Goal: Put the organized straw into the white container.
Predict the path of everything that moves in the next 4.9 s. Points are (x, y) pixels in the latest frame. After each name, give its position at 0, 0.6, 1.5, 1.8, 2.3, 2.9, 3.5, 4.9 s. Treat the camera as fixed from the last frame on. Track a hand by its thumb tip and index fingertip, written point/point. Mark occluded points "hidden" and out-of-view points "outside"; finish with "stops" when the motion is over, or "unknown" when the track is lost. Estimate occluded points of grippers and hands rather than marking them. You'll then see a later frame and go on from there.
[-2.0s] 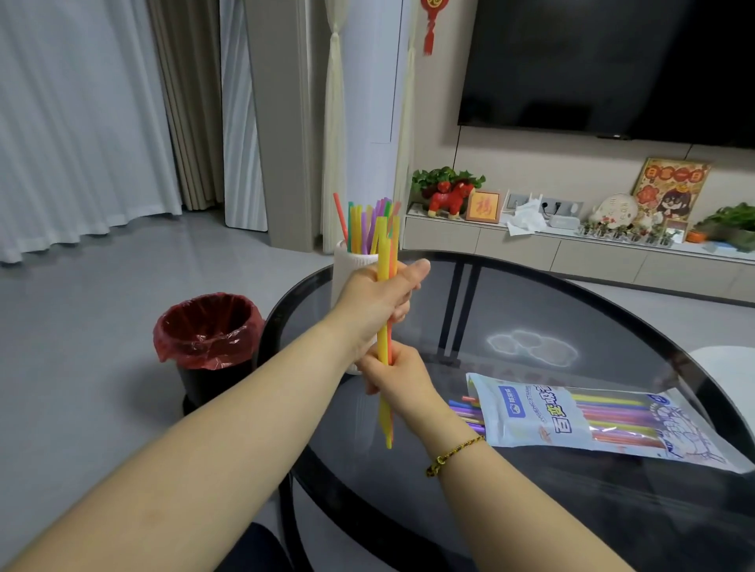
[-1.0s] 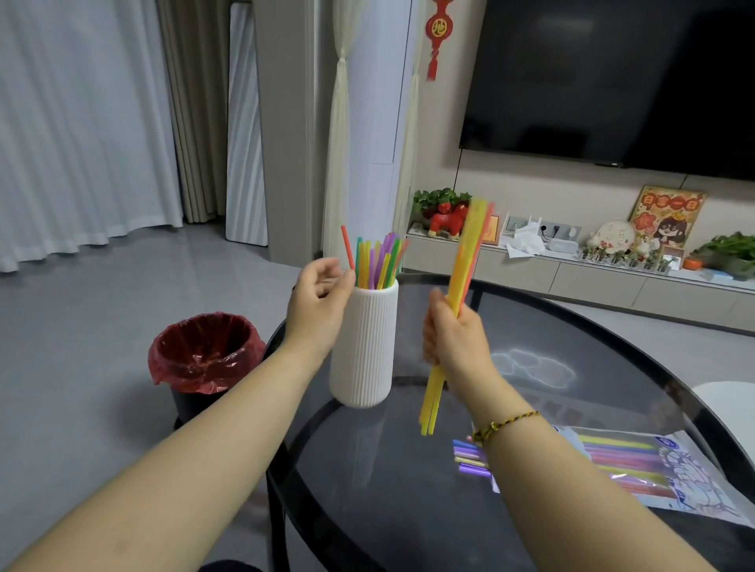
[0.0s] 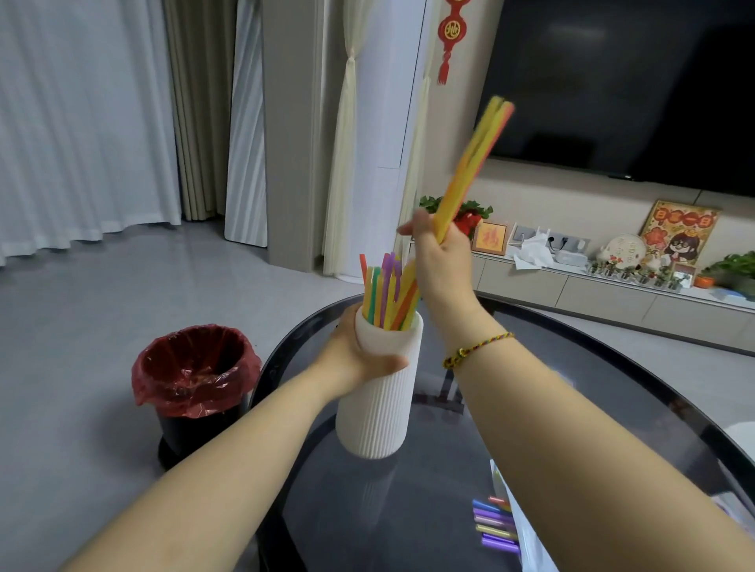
bunch of yellow and orange straws: (442, 222) (406, 306) hidden hidden hidden hidden hidden hidden
bunch of mostly purple mixed straws: (495, 525) (495, 525) (495, 525) (495, 525) (591, 535) (482, 507) (345, 477) (426, 445)
left hand: (406, 353)/(388, 306) (408, 351)/(384, 305) (415, 467)/(400, 433) (507, 570)/(504, 482) (494, 500)/(498, 478) (381, 489)/(386, 476) (220, 494)/(239, 471) (477, 379)/(474, 405)
right hand: (417, 205)/(398, 230) (412, 247)/(391, 234) (535, 499)/(528, 476) (531, 500)/(526, 471) (535, 500)/(527, 478) (536, 502)/(528, 473) (510, 475)/(512, 435) (391, 453)/(387, 472)

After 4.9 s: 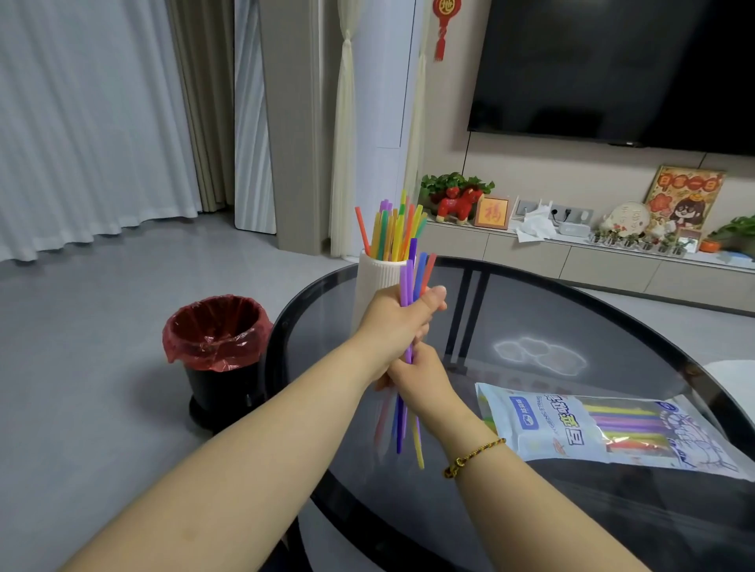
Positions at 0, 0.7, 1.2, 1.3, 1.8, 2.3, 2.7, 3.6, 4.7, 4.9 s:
bunch of mostly purple mixed straws: (408, 348) (508, 206) (479, 157) (460, 169) (411, 242) (411, 242) (411, 242) hidden hidden hidden
bunch of green, orange and yellow straws: hidden (484, 426) (484, 426) (484, 426) (484, 426) (484, 426) (484, 426) (570, 428) (439, 414) (410, 404)
left hand: (443, 285)/(440, 303) (383, 292)/(349, 240) (405, 296)/(377, 251) (407, 295)/(378, 250) (407, 297)/(380, 252) (399, 304)/(372, 273) (419, 378)/(419, 372) (494, 418)/(497, 402) (319, 440)/(339, 420) (284, 428)/(309, 409)
right hand: (380, 356)/(375, 364) (475, 188)/(466, 192) (451, 141)/(436, 152) (431, 153)/(420, 168) (413, 169)/(441, 137) (448, 202)/(442, 183) (546, 380)/(540, 368) (549, 409)/(549, 393) (554, 413)/(552, 397) (555, 409)/(567, 389)

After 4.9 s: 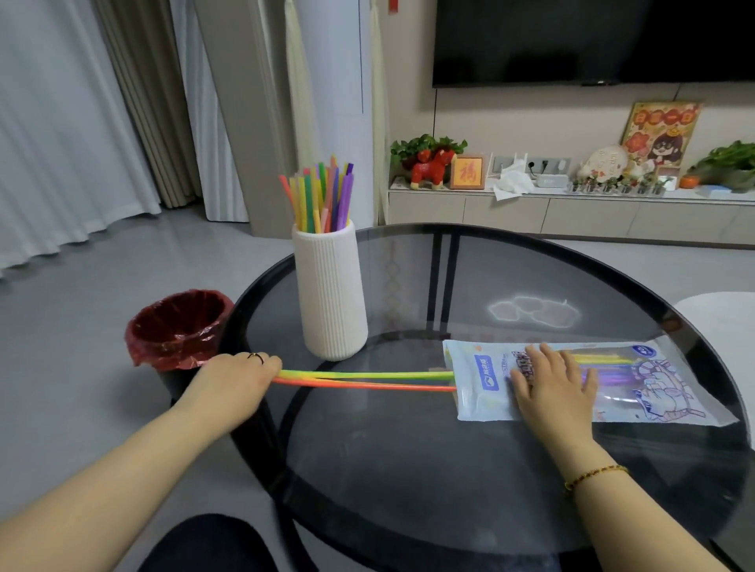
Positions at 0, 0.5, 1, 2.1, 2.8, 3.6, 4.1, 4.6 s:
bunch of green, orange and yellow straws: (360, 380) (335, 358) (324, 329) (405, 257) (397, 87) (328, 158) (332, 212) (327, 207)
left hand: (230, 420)/(250, 399) (200, 363)/(219, 347) (323, 271)/(297, 222) (298, 246)/(282, 215) (352, 269)/(319, 226) (350, 270)/(327, 230) (351, 269)/(323, 229) (349, 326)/(346, 322)
right hand: (513, 366)/(526, 344) (335, 354)/(340, 342) (311, 336)/(317, 362) (376, 230)/(373, 260) (371, 62)/(356, 89) (299, 72)/(294, 47) (311, 156)/(313, 158) (495, 305)/(509, 281)

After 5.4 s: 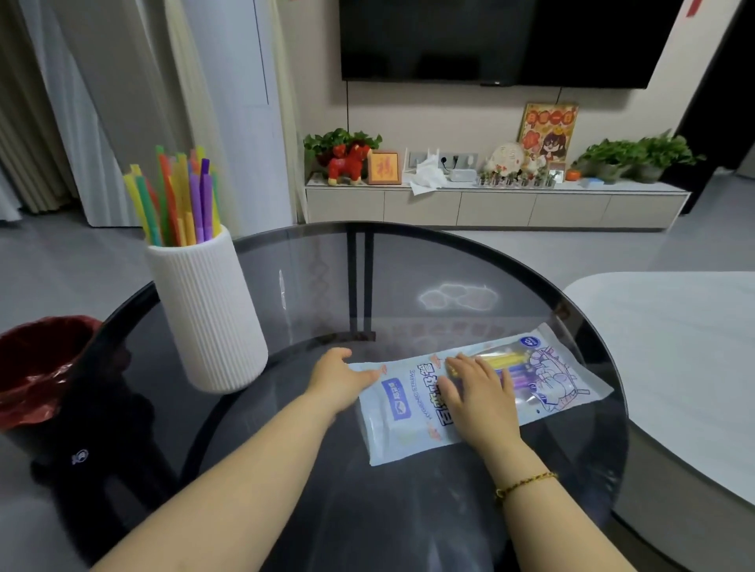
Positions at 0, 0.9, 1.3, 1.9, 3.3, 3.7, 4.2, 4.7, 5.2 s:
bunch of yellow, pink and blue straws: hidden hidden (414, 393) (439, 380) (399, 358) (344, 383) (208, 379) (159, 352) (200, 363)
bunch of purple and blue straws: hidden hidden hidden hidden hidden hidden (505, 386) (474, 408) (474, 408)
light blue plastic straw packet: (478, 389) (440, 361) (453, 354) (506, 354) (454, 319) (471, 342) (496, 370) (478, 376) (478, 376)
left hand: (378, 366)/(349, 348) (339, 369)/(350, 368) (355, 370)/(377, 378) (341, 372)/(351, 375) (307, 402)/(308, 396) (281, 394)/(293, 381) (100, 371)/(122, 365) (36, 307)/(66, 310) (122, 327)/(139, 285)
right hand: (439, 370)/(444, 349) (462, 342)/(428, 337) (450, 348)/(447, 346) (488, 346)/(484, 347) (448, 326)/(451, 320) (463, 339)/(458, 342) (484, 368)/(472, 369) (308, 384)/(329, 342) (256, 395)/(274, 416)

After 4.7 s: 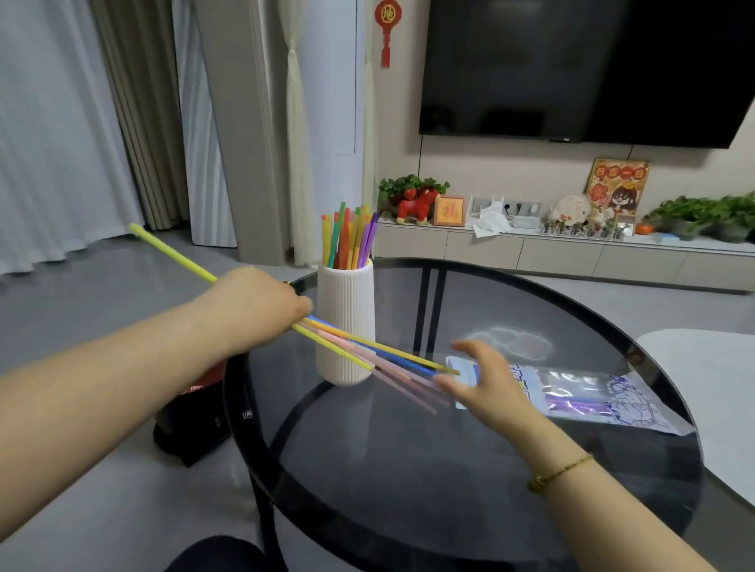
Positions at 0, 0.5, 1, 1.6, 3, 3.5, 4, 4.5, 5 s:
bunch of yellow, pink and blue straws: (336, 340) (366, 349) (415, 347) (412, 353) (451, 231) (415, 162) (368, 227) (354, 257) (358, 247)
left hand: (278, 300)/(287, 305) (330, 318)/(335, 293) (347, 336)/(345, 327) (393, 264)/(381, 260) (339, 280)/(301, 244) (370, 294)/(336, 256) (369, 293)/(337, 258) (366, 294)/(337, 259) (350, 354)/(322, 329)
right hand: (431, 377)/(443, 350) (392, 380)/(411, 395) (382, 362)/(379, 381) (383, 378)/(388, 384) (418, 225)/(412, 236) (380, 147)/(372, 165) (350, 179)/(392, 154) (336, 200)/(326, 198) (470, 323)/(464, 311)

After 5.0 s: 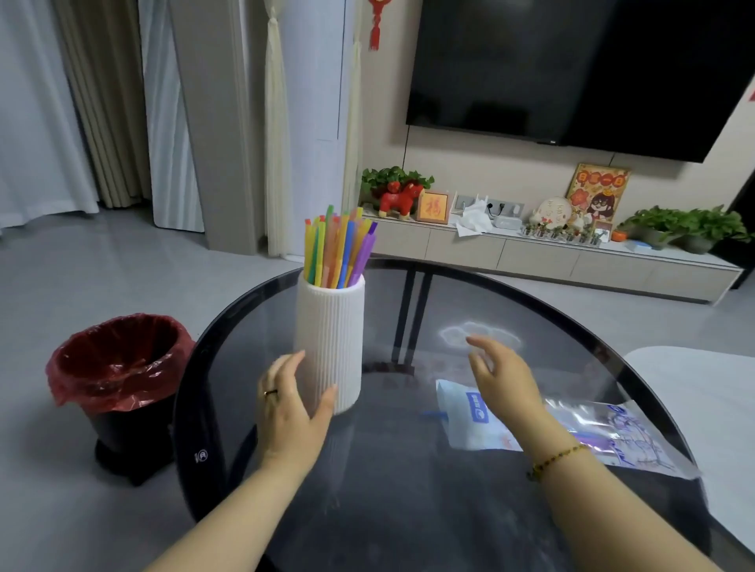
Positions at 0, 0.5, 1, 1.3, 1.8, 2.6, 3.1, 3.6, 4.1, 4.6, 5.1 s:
bunch of purple and blue straws: (566, 439) (566, 439) (538, 453) (511, 417) (539, 390) (507, 368) (454, 411) (308, 385) (274, 382) (367, 304) (418, 151)
light blue plastic straw packet: (560, 427) (560, 427) (554, 433) (502, 405) (531, 389) (524, 324) (522, 366) (534, 418) (539, 437) stops
left hand: (330, 386)/(298, 355) (466, 435)/(431, 385) (442, 395)/(451, 399) (412, 392)/(416, 391) (418, 400)/(436, 410) (416, 414)/(434, 423) (381, 419)/(388, 434) (248, 353)/(253, 365) (238, 301)/(234, 322) (243, 212)/(250, 204) (355, 320)/(300, 253)
right hand: (471, 352)/(462, 336) (498, 436)/(489, 419) (536, 423)/(520, 417) (524, 437)/(525, 471) (534, 395)/(522, 390) (531, 345)/(521, 330) (536, 375)/(515, 370) (525, 421)/(498, 429) (415, 369)/(433, 343) (352, 291)/(337, 301) (393, 143)/(384, 146)

